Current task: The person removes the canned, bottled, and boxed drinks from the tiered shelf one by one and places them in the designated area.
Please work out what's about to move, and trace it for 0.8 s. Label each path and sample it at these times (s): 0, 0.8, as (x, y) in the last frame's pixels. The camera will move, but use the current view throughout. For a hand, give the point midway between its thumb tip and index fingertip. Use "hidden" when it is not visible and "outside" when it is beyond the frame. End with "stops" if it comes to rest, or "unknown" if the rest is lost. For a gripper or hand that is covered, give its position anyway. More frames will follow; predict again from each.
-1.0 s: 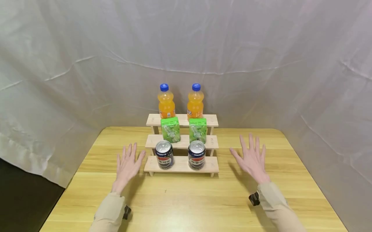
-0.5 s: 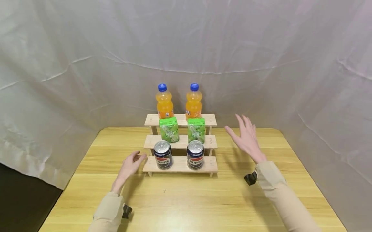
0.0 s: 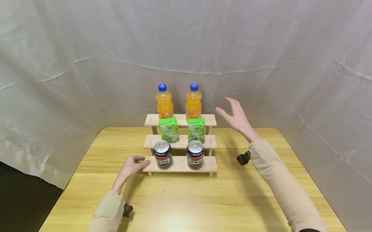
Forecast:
right hand: (223, 103) (199, 91)

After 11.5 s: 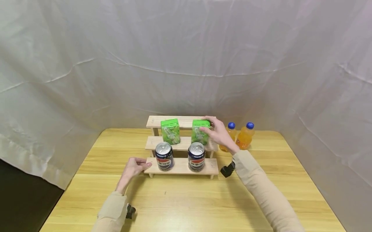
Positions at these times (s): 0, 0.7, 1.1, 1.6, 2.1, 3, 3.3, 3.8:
green drink carton: (201, 131) (227, 130) (247, 136) (253, 147) (252, 153) stops
right hand: (202, 124) (230, 122) (251, 129) (256, 141) (254, 146) (228, 126) (209, 125) (184, 123)

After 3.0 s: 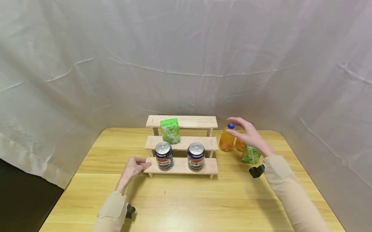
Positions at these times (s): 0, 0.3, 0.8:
right hand: (228, 126) (208, 124) (183, 122)

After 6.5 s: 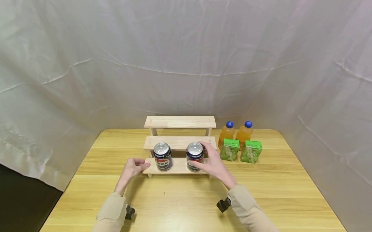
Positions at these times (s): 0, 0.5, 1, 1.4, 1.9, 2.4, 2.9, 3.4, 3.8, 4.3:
dark Pepsi can: (195, 157) (195, 158) (209, 156) (228, 157) (250, 161) (256, 164) stops
right hand: (194, 152) (194, 153) (208, 152) (229, 152) (252, 156) (258, 158) (258, 159) (258, 155) (234, 148) (187, 149)

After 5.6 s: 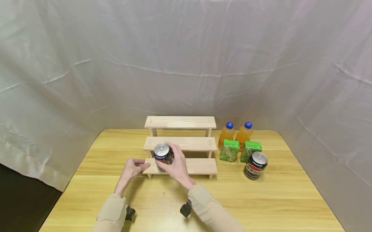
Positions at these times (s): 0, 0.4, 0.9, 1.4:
dark Pepsi can: (163, 157) (174, 158) (205, 157) (231, 158)
right hand: (162, 153) (172, 154) (205, 152) (232, 153)

